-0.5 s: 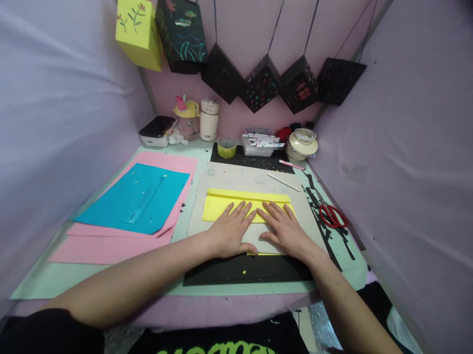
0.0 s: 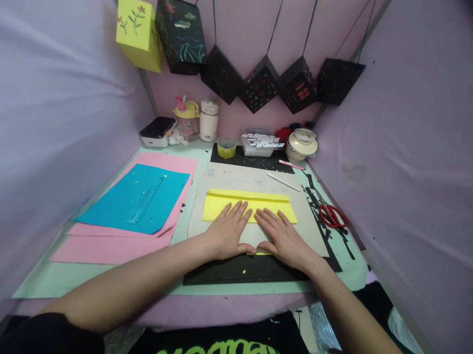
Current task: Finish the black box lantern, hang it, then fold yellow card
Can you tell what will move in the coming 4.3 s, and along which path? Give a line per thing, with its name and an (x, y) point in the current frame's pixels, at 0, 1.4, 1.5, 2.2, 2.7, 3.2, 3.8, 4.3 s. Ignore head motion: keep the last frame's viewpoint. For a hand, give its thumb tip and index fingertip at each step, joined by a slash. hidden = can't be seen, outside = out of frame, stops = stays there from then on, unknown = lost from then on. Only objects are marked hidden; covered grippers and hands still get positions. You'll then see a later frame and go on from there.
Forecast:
left hand: (257, 253)/(251, 211) (237, 245)/(227, 207) stops
right hand: (257, 245)/(253, 215) (231, 263)/(227, 218) (227, 265)/(223, 219) (253, 256)/(250, 219) (281, 251)/(285, 221) (283, 236)/(282, 215) (236, 230)/(233, 227) (261, 230)/(258, 228)

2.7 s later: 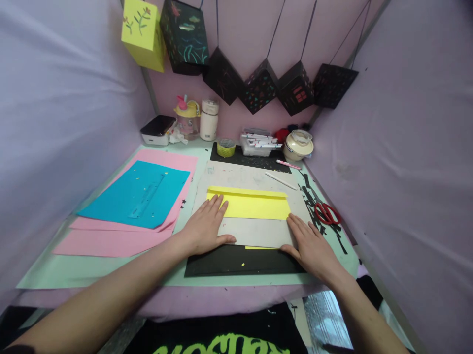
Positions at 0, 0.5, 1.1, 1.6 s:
right hand: (278, 246)/(283, 217) (281, 231)/(280, 211) (235, 225)/(232, 222) (260, 225)/(256, 223)

